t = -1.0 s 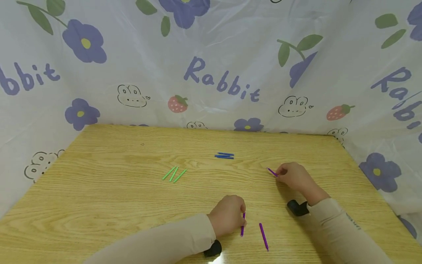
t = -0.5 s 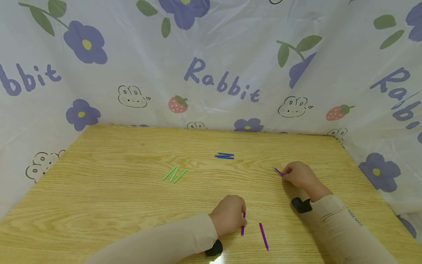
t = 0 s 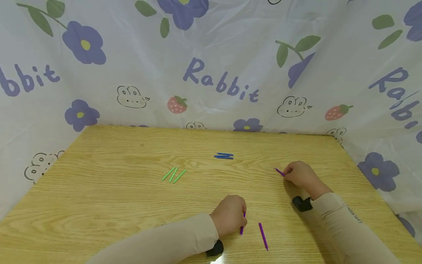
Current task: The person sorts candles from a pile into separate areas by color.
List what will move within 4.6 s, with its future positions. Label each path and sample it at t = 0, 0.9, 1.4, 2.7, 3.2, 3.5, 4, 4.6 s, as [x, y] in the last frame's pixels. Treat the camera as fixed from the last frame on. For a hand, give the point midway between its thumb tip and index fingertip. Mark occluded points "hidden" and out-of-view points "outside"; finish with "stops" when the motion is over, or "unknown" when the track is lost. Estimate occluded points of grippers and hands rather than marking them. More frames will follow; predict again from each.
right hand: [277, 176] [278, 177] [275, 178] [257, 230] [256, 234] [255, 233] [258, 233] [258, 235]

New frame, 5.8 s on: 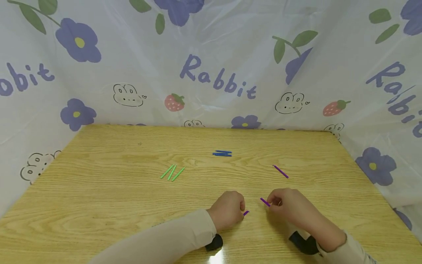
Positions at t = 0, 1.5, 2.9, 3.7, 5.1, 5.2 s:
purple candle: [268, 204] [273, 176] stops
right hand: [261, 206] [269, 177] [270, 172] stops

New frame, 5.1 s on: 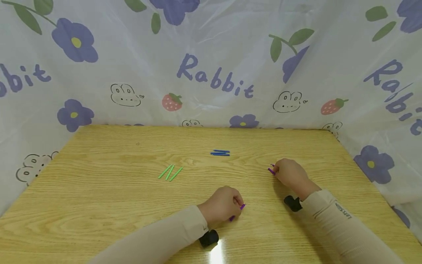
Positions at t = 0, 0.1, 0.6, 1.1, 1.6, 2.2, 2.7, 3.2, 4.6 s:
purple candle: [237, 213] [238, 210] [241, 195] [247, 188] [253, 184] [257, 180] [261, 178] [266, 176] [269, 173]
left hand: [234, 209] [235, 206] [237, 190] [243, 182] [247, 178] [252, 174] [255, 172] [259, 171] [261, 169]

